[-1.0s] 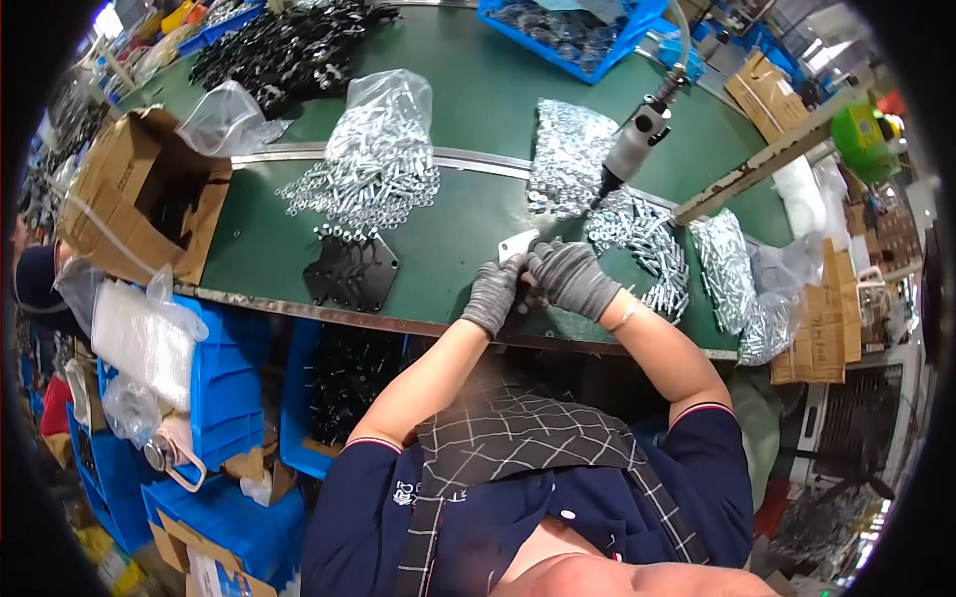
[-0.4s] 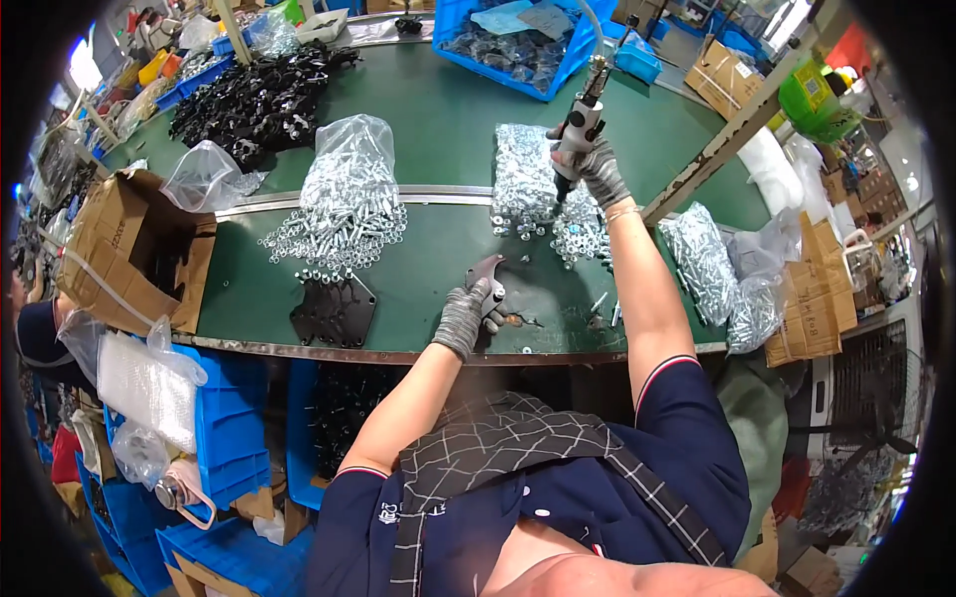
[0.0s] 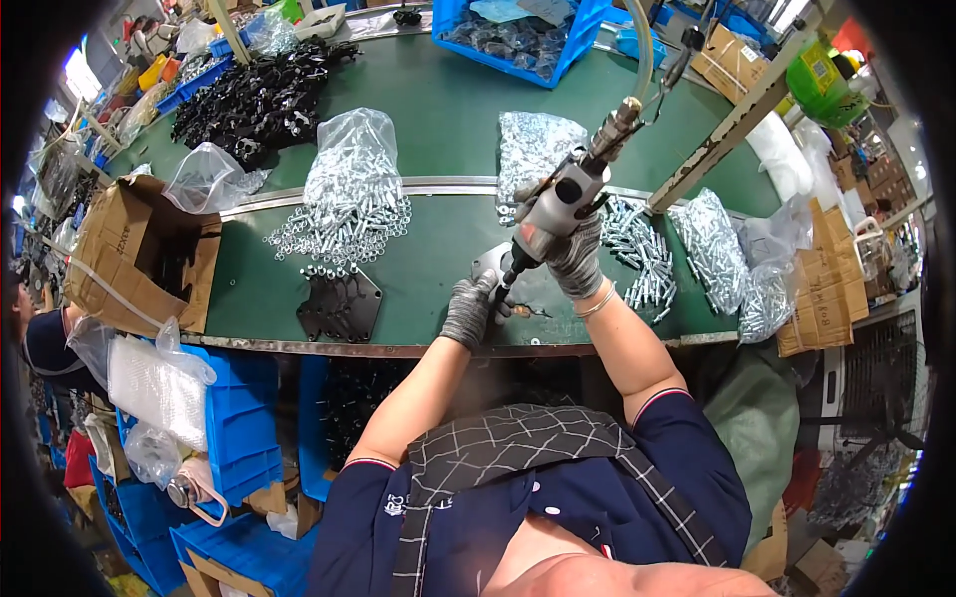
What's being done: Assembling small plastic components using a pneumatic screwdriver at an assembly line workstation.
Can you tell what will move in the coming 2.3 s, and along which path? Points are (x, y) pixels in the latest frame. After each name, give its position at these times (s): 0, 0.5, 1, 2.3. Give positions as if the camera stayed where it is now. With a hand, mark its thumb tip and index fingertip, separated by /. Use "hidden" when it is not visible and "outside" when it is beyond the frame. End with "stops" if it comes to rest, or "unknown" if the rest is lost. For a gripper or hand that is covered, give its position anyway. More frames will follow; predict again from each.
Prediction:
pneumatic screwdriver: (554, 213) (541, 229) (580, 204) (594, 135)
black plate with bolt: (493, 269) (492, 269) (449, 304) hidden
left hand: (491, 272)/(501, 283) (491, 270)/(500, 280) (443, 313)/(450, 313) (444, 289)/(452, 302)
right hand: (527, 228)/(541, 187) (508, 247)/(524, 210) (552, 215)/(571, 185) (513, 310)/(503, 307)

